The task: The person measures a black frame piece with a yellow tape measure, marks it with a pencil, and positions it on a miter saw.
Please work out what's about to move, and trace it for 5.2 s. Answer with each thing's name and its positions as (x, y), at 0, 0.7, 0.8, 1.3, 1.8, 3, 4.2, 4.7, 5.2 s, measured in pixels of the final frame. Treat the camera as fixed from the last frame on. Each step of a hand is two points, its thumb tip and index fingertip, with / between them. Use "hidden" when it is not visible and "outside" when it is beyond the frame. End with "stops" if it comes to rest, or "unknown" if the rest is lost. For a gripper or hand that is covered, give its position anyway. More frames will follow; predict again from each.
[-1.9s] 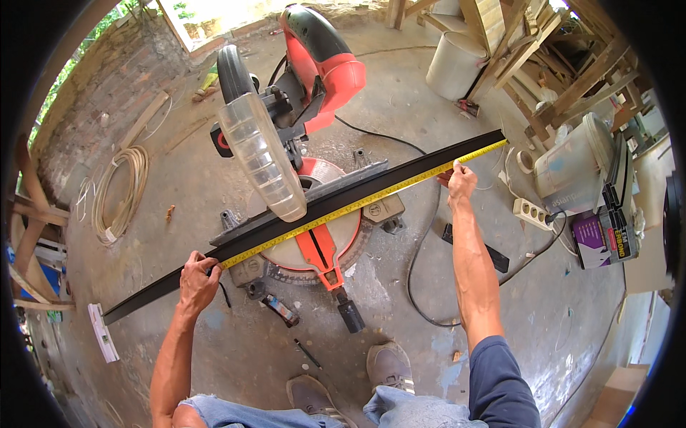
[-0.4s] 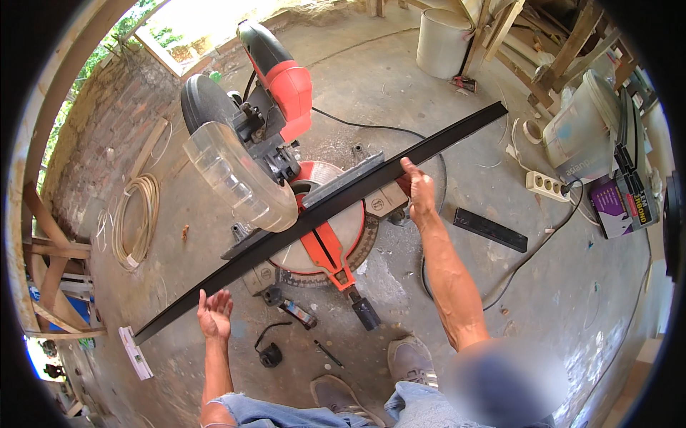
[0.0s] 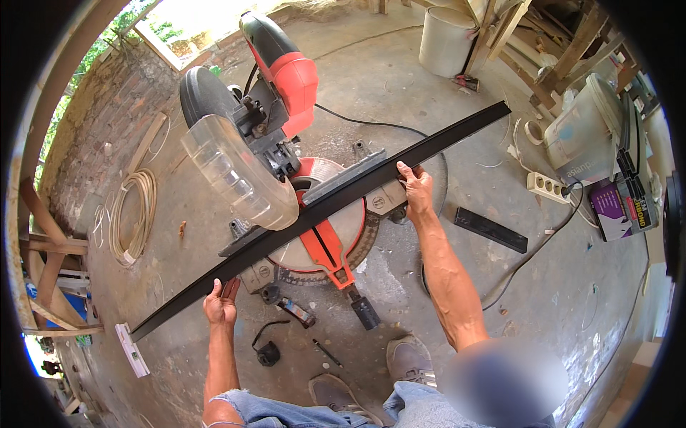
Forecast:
long black frame piece: (327, 205) (330, 203) (324, 205) (363, 167) (336, 174) (338, 177) (341, 175) (355, 170) (363, 170)
red and black miter saw: (268, 139) (268, 139) (268, 139) (259, 176) (291, 207) (291, 207) (294, 208) (292, 203) (292, 199)
left hand: (215, 279)/(221, 275) (229, 277)/(217, 264) (249, 266)/(241, 246) (264, 262)/(257, 247) (256, 260)/(249, 244) (258, 263)/(250, 246) (263, 263)/(254, 246) (264, 257)/(254, 240) (274, 251)/(265, 234)
right hand: (399, 162)/(399, 162) (381, 45)/(373, 42) (242, 26)/(271, 37) (317, 188)/(330, 126) (348, 252)/(356, 192) (349, 251)/(354, 192) (351, 251)/(360, 195) (352, 247)/(358, 194) (357, 245)/(361, 192)

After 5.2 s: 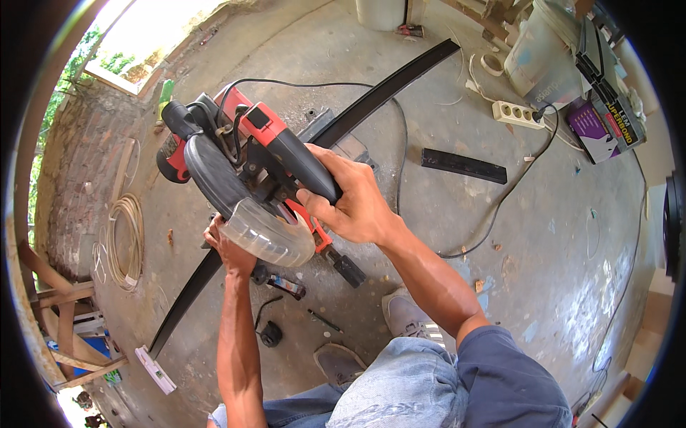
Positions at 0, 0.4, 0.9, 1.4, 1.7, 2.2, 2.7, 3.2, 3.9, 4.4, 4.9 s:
long black frame piece: (327, 136) (331, 135) (331, 135) (337, 132) (347, 123) (337, 131) (348, 123) (345, 124) (337, 131) stops
red and black miter saw: (250, 174) (244, 175) (246, 174) (242, 171) (241, 166) (238, 165) (231, 167) (225, 163) stops
right hand: (307, 198)/(300, 147) (306, 198)/(302, 149) (308, 199)/(305, 149) (308, 194)/(308, 130) (305, 179)/(308, 144) (272, 167)/(288, 132) (243, 124)/(274, 155) (230, 88)/(259, 146) (234, 91)/(261, 138) (231, 93)/(255, 137) (232, 92)/(253, 139)

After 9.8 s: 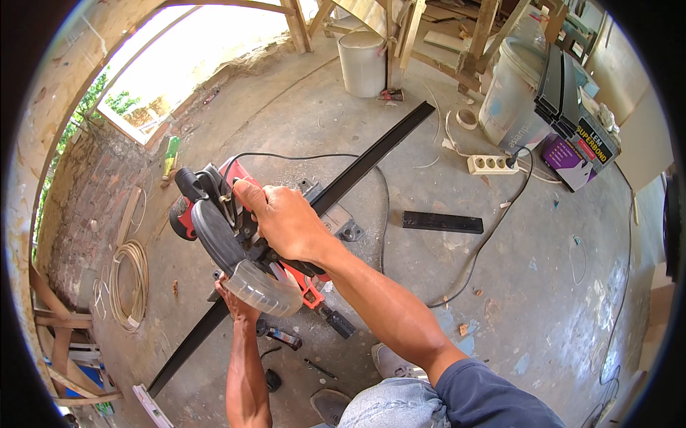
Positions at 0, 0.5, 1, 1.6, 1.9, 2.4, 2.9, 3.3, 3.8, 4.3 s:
long black frame piece: (323, 202) (322, 202) (322, 202) (323, 202) (322, 202) (323, 202) (322, 202) (318, 205) (311, 210) (308, 211)
right hand: (241, 183)/(262, 218) (241, 183)/(262, 218) (243, 184)/(270, 221) (245, 185)/(272, 221) (244, 185)/(270, 222) (246, 186)/(269, 221) (248, 190)/(274, 225) (247, 192)/(270, 224) (246, 198)/(269, 227) (249, 203)/(273, 228)

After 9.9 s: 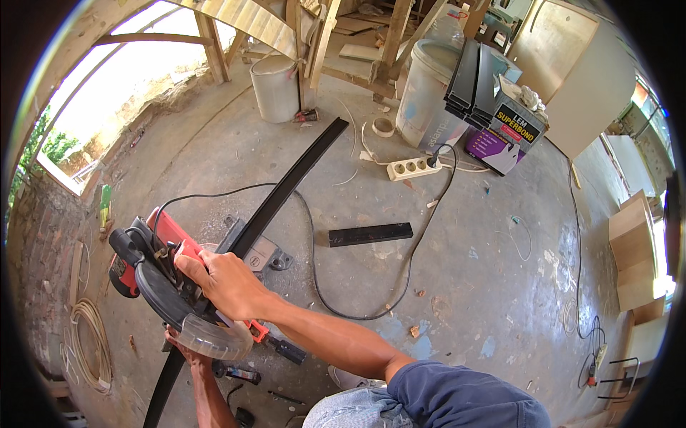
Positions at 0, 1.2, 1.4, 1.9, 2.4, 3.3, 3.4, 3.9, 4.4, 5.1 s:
right hand: (181, 258)/(204, 272) (183, 260)/(206, 275) (185, 261)/(209, 278) (191, 267)/(214, 282) (188, 264)/(210, 277) (183, 259)/(209, 277) (183, 259)/(209, 278) (184, 261)/(207, 275) stops

